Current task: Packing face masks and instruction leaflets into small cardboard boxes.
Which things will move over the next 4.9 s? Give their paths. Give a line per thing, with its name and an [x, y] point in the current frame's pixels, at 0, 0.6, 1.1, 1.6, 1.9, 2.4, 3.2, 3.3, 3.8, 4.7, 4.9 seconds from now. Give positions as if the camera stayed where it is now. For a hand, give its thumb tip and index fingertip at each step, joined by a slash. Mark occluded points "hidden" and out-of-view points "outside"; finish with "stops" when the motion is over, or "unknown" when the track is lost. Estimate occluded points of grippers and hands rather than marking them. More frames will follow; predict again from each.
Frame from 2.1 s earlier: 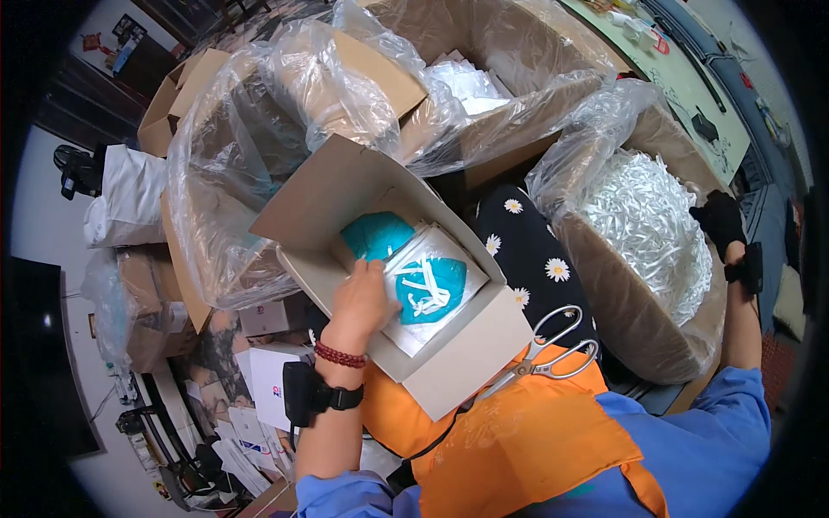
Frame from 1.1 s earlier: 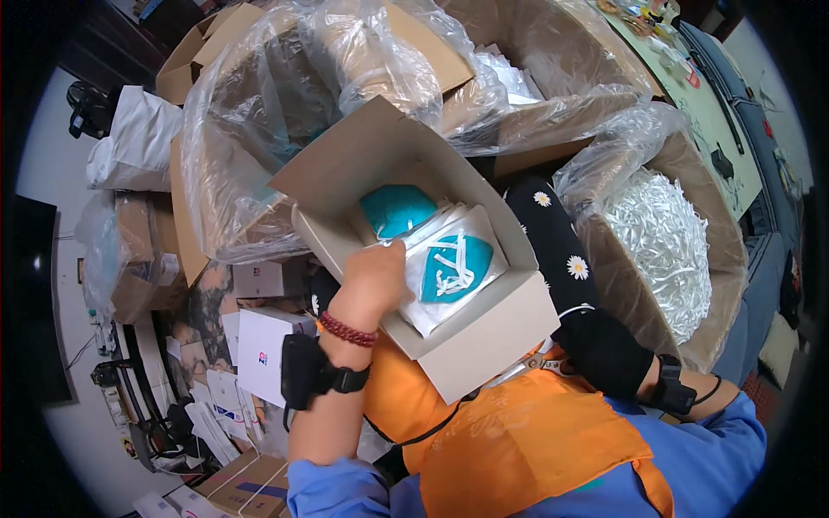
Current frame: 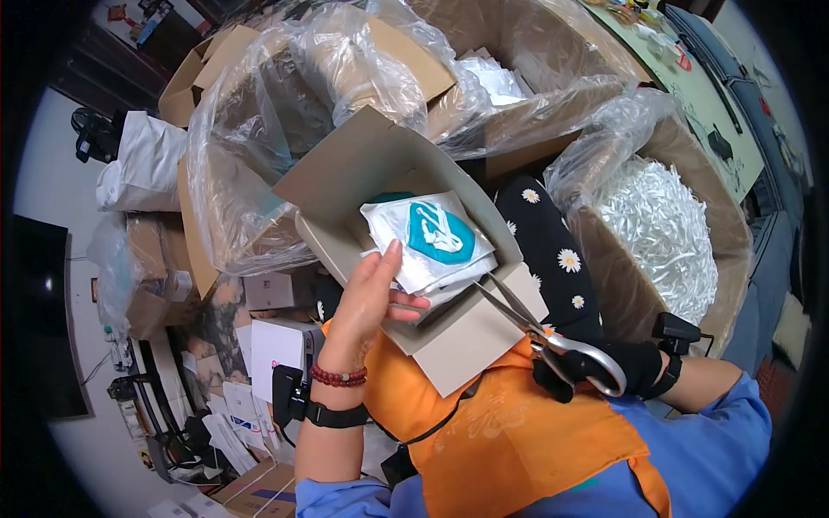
large metal scissors: [549, 341] [523, 346] [505, 335] [501, 333] [500, 334] [493, 337] [476, 298] [472, 289] [455, 289] [466, 309] [464, 310]
bunch of white mask packets, clear side up: [430, 243] [437, 249] [434, 244] [438, 244] [437, 240] [430, 236] [429, 226] [429, 223] [418, 220] [410, 229] [408, 228]
teal face mask with white straps: [439, 233] [447, 237] [444, 234] [448, 235] [448, 234] [440, 227] [445, 225] [443, 225] [431, 213] [422, 222] [419, 221]
left hand: [400, 241]/[413, 258] [401, 253]/[401, 268] [393, 241]/[392, 261] [421, 259]/[412, 299] [434, 270]/[408, 302] [405, 251]/[405, 281] [392, 212]/[403, 241] [395, 209]/[406, 238] [392, 231]/[399, 261] [394, 263]/[402, 292] [393, 265]/[401, 293]
right hand: [569, 370]/[544, 381] [548, 358]/[522, 384] [529, 319]/[508, 369] [525, 321]/[502, 363] [526, 342]/[494, 349] [521, 334]/[490, 382] [501, 280]/[461, 357] [500, 260]/[456, 338] [486, 270]/[444, 292] [487, 321]/[452, 323] [478, 319]/[457, 343]

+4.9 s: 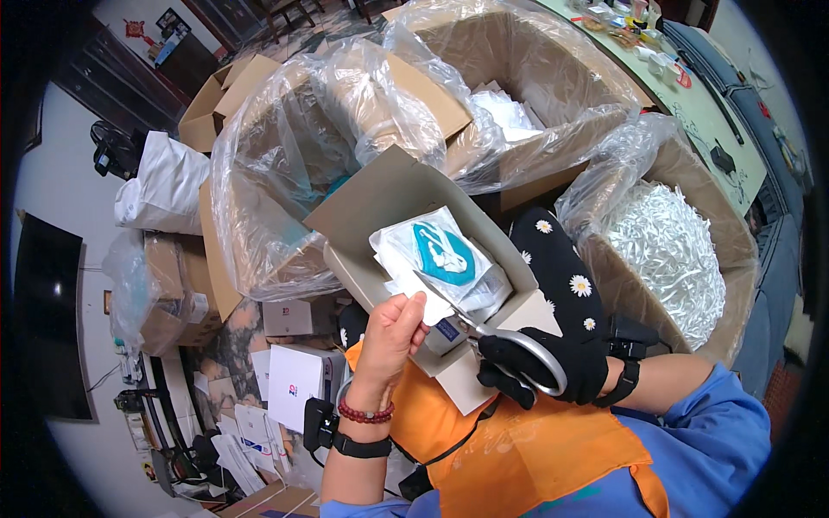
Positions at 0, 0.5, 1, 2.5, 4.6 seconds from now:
large metal scissors: [484, 334] [485, 334] [487, 338] [536, 362] [483, 351]
bunch of white mask packets, clear side up: [433, 259] [417, 271] [434, 272] [414, 252] [414, 252]
bunch of white printed mask packets: [487, 287] [487, 287] [487, 287] [479, 275] [437, 264]
teal face mask with white straps: [443, 253] [425, 263] [446, 263] [426, 242] [426, 242]
left hand: [419, 293]/[427, 318] [430, 301]/[432, 331] [438, 306]/[428, 344] [436, 327]/[421, 313] [354, 256]/[367, 255]
right hand: [498, 341]/[479, 365] [496, 352]/[467, 351] [501, 348]/[467, 352] [560, 365]/[532, 379] [502, 394]/[470, 378]

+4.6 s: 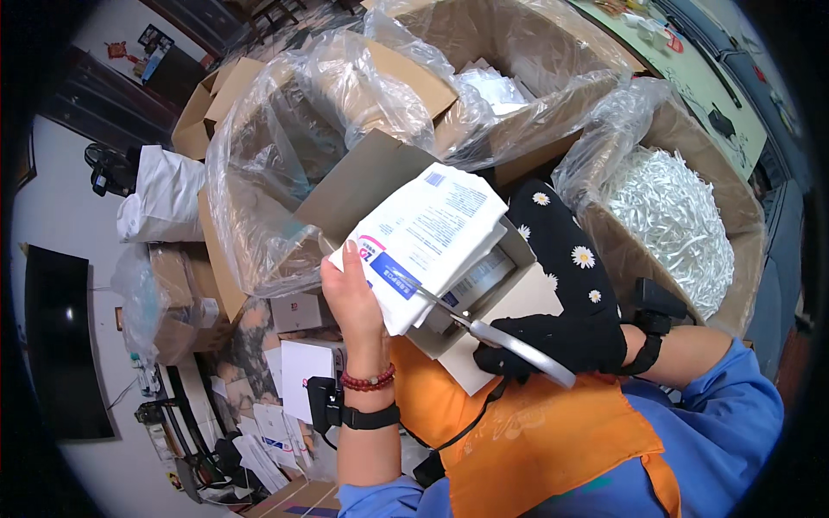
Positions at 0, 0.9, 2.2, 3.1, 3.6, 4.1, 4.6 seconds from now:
large metal scissors: [482, 330] [486, 329] [570, 352] stops
bunch of white printed mask packets: [422, 243] [442, 257] [445, 224] [453, 280] [464, 293] [476, 288] [472, 218]
left hand: [346, 245]/[360, 243] [372, 249]/[380, 253] [372, 243]/[392, 227] [411, 242]/[412, 242] [436, 235]/[429, 249] [428, 241]/[404, 228] [461, 264]/[455, 253]
right hand: [503, 373]/[471, 359] [501, 360]/[494, 367] [611, 38]/[600, 17] [473, 275]/[469, 248] [477, 288]/[484, 288] [491, 272]/[491, 260] [473, 209]/[445, 133]

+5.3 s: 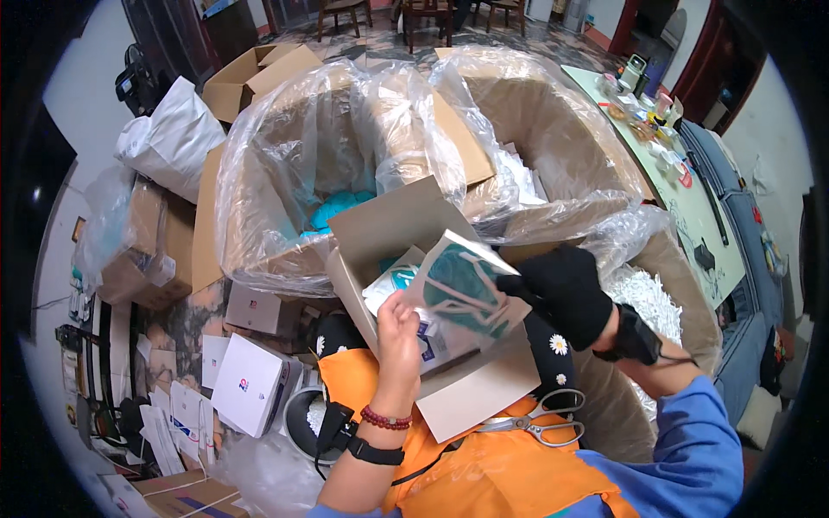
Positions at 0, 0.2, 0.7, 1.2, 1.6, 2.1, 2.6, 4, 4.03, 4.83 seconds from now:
bunch of white printed mask packets: [466, 291] [468, 294] [478, 285] [478, 288] [522, 257] [535, 253] [520, 266] [558, 241] [558, 240] [529, 262]
teal face mask: [464, 287] [464, 292] [477, 284] [478, 285] [427, 293] hidden hidden hidden hidden hidden
teal face mask: hidden hidden hidden hidden hidden [491, 289] [483, 295] [456, 331] [455, 331] hidden
left hand: [413, 313]/[404, 292] [415, 320]/[403, 296] [437, 312]/[427, 303] [456, 313]/[441, 302] [415, 315]/[399, 300] [473, 311]/[470, 301] [466, 303]/[469, 305] [445, 324]/[417, 312] [438, 320]/[411, 307] [481, 315]/[473, 284]
right hand: [512, 285]/[511, 279] [517, 288]/[515, 283] [525, 270]/[539, 271] [525, 273]/[532, 273] [574, 233]/[571, 241] [591, 228]/[578, 227] [579, 238]/[568, 233] [626, 211]/[613, 195] [624, 211]/[611, 196] [570, 225]/[544, 224]

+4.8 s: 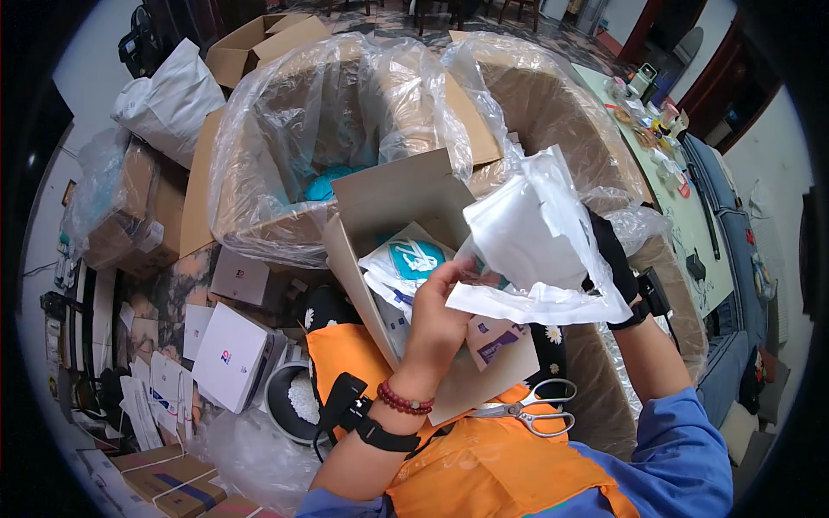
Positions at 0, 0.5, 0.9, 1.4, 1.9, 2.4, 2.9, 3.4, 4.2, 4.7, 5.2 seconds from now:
bunch of white mask packets, clear side up: [407, 263] [407, 263] [407, 263] [436, 243] [468, 248] [471, 245] [471, 251] [470, 259] [473, 273] [509, 254] [519, 224]
bunch of white printed mask packets: [534, 246] [577, 156] [564, 143] [526, 164] [526, 164] [526, 164] [526, 164] [526, 164] [526, 164] hidden hidden
teal face mask: [482, 268] [446, 262] [466, 309] [466, 309] hidden hidden hidden hidden hidden hidden hidden
teal face mask with white straps: [416, 258] [416, 258] [416, 258] [437, 237] [474, 241] [479, 243] [478, 252] [472, 255] [470, 263] [418, 265] [438, 297]
left hand: [486, 294]/[478, 262] [436, 301]/[428, 286] [391, 302]/[399, 272] [394, 257]/[406, 245] [390, 282]/[396, 271] [425, 287]/[418, 275] [428, 283]/[421, 282] [422, 278]/[421, 271] [433, 288]/[426, 264] [387, 259]/[384, 256] [447, 288]/[448, 292]
right hand: [578, 212]/[552, 210] [621, 187]/[625, 163] [607, 150]/[598, 143] [541, 199]/[521, 204] [520, 272]/[510, 248] [519, 246]/[511, 250] [512, 261]/[509, 257] [510, 268]/[507, 264] [499, 290]/[496, 249] [556, 244]/[554, 249] [563, 249]/[558, 217]

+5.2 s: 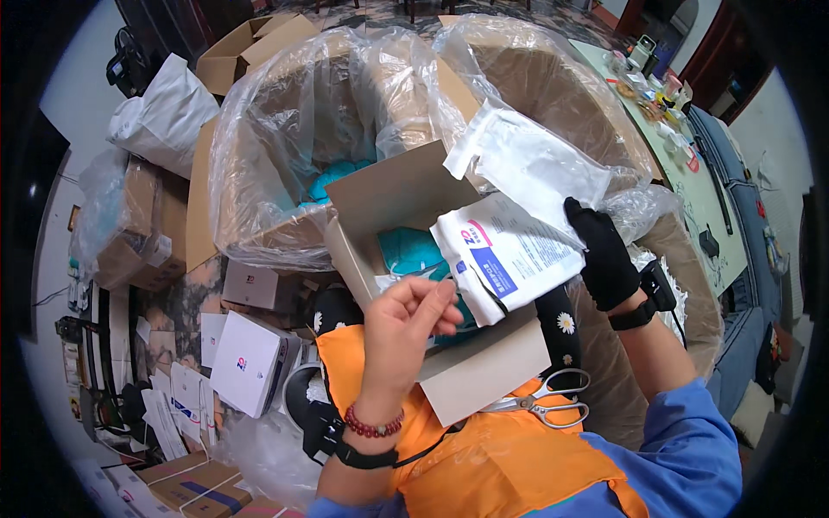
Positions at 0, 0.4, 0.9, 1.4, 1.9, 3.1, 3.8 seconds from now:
bunch of white mask packets, clear side up: [521, 214] [510, 211] [493, 235] [496, 230] [575, 132] [527, 138] [527, 138]
white printed leaflet: [415, 315] [415, 315] [415, 315] [415, 315] [415, 315] [415, 315] [421, 336]
left hand: [447, 290]/[448, 293] [466, 297]/[461, 287] [471, 293]/[423, 241] [459, 292]/[439, 257] [403, 317]/[362, 264] [488, 473]/[469, 475] [432, 408]/[432, 405]
right hand: [569, 236]/[562, 204] [543, 243]/[541, 214] [537, 241]/[523, 250] [542, 234]/[532, 234] [609, 148]/[604, 140] [483, 238]/[476, 223] [404, 302]/[398, 293]

